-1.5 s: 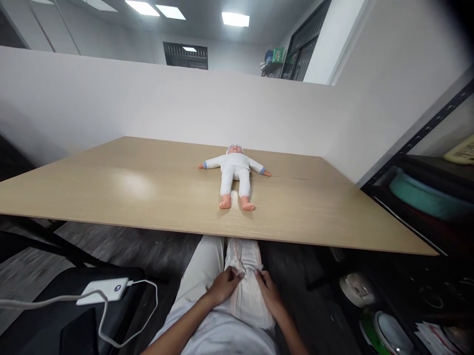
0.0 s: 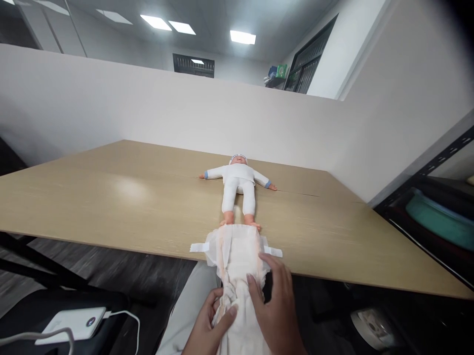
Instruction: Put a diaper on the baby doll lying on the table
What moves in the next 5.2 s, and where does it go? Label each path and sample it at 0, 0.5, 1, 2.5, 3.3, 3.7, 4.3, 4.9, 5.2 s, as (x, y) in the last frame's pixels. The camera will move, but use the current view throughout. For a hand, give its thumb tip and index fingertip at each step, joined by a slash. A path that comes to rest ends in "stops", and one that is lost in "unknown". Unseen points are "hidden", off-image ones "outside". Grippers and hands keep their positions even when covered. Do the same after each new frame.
baby doll in white outfit: (238, 177) (238, 177) (238, 177) (233, 168) (238, 173) stops
white disposable diaper: (239, 291) (238, 288) (235, 278) hidden (235, 200) (235, 200) (235, 200) (239, 183) (238, 181)
left hand: (236, 303)/(233, 293) (215, 261)/(220, 263) (224, 214)/(253, 213) (248, 173)/(252, 165) (236, 194)/(244, 184) (213, 212)/(225, 199) (222, 211)/(227, 201) (231, 171)/(230, 175) unknown
right hand: (253, 276)/(260, 258) (229, 253)/(228, 231) (230, 252)/(228, 230) unknown

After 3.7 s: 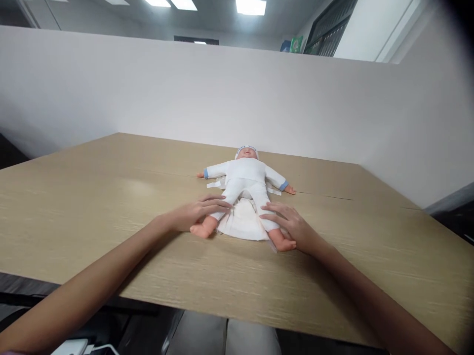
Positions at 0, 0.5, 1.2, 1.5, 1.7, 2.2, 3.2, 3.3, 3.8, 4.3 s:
baby doll in white outfit: (246, 177) (247, 176) (247, 176) (247, 172) (246, 181) (245, 189) stops
white disposable diaper: (244, 214) (244, 214) (249, 188) (247, 183) (246, 196) (245, 202) (246, 207) (245, 207) (246, 204) (242, 204)
left hand: (213, 230)/(230, 212) (225, 231)/(232, 214) (238, 172)/(236, 176) unknown
right hand: (280, 223)/(261, 219) (268, 233)/(261, 218) (267, 179)/(265, 186) (261, 171)/(255, 176) (262, 181)/(258, 186) (278, 198)/(280, 200) (274, 188)/(279, 198) (264, 185)/(270, 195) (262, 206)/(257, 189) (240, 191)/(242, 189)

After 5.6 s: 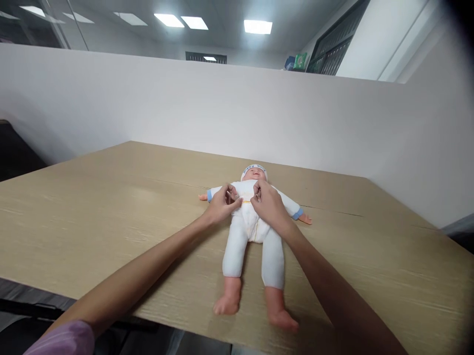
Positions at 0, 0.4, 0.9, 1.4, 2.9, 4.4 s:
left hand: (246, 199)/(236, 199) (252, 242)/(243, 248) (255, 241)/(245, 235) (254, 238)/(248, 236) (252, 237)/(243, 232) (231, 205)/(227, 193)
right hand: (256, 198)/(256, 196) (265, 252)/(266, 250) (257, 249)/(262, 247) (260, 249)/(260, 242) (262, 240)/(266, 232) (287, 218)/(289, 203)

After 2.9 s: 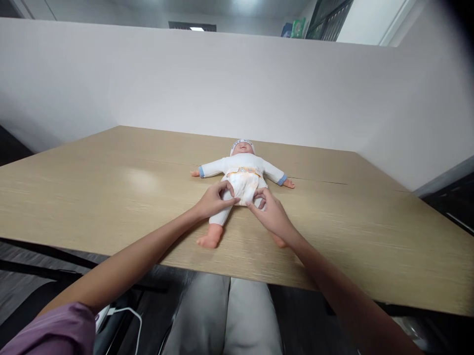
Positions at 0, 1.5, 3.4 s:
baby doll in white outfit: (243, 173) (243, 173) outside
white disposable diaper: (244, 185) (245, 188) outside
left hand: (240, 200)/(232, 196) (221, 176)/(218, 167) outside
right hand: (248, 202)/(253, 197) (272, 184)/(274, 171) outside

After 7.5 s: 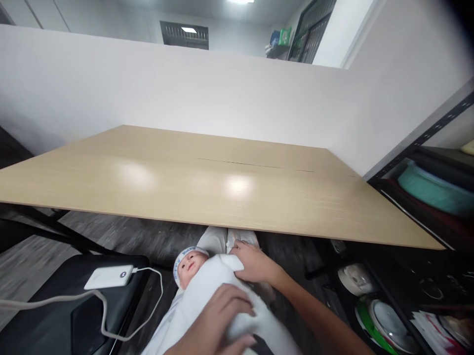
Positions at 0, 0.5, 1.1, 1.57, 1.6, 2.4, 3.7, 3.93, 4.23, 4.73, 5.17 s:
baby doll in white outfit: (226, 301) (228, 321) (248, 241) (243, 209) (242, 206) (238, 164) (239, 155) stops
white disposable diaper: (244, 240) (244, 240) (244, 240) (244, 240) (244, 240) (244, 240) (244, 240) (244, 240) (248, 251) (266, 295) (236, 229)
left hand: (244, 340)/(247, 324) (192, 323)/(193, 289) (218, 223)/(217, 211) (213, 190)/(206, 188) (213, 188)/(207, 186) (218, 156)/(213, 149) (238, 262)/(233, 271) (232, 253)/(232, 263) (250, 251)/(249, 259) (249, 291)/(241, 273) (235, 248)/(232, 248)
right hand: (238, 273)/(231, 262) (251, 269)/(237, 254) (282, 219)/(276, 207) (272, 198)/(273, 194) (271, 196)/(272, 192) (262, 163)/(262, 157) (267, 250)/(264, 250) (262, 259)/(260, 265) (250, 253)/(255, 263) (261, 285)/(265, 291) (246, 249)/(252, 256)

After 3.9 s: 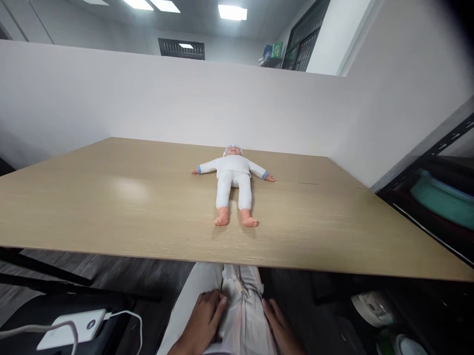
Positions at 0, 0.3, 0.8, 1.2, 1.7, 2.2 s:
white disposable diaper: (241, 308) (244, 316) hidden (222, 314) (224, 289) (227, 261)
left hand: (227, 295)/(228, 305) (248, 294)/(248, 300) outside (227, 305)/(225, 297) (225, 308)/(225, 308) (207, 214)/(217, 201)
right hand: (264, 299)/(262, 304) (250, 296)/(256, 305) outside (243, 302)/(251, 310) (226, 263)/(226, 239) (218, 260)/(220, 234)

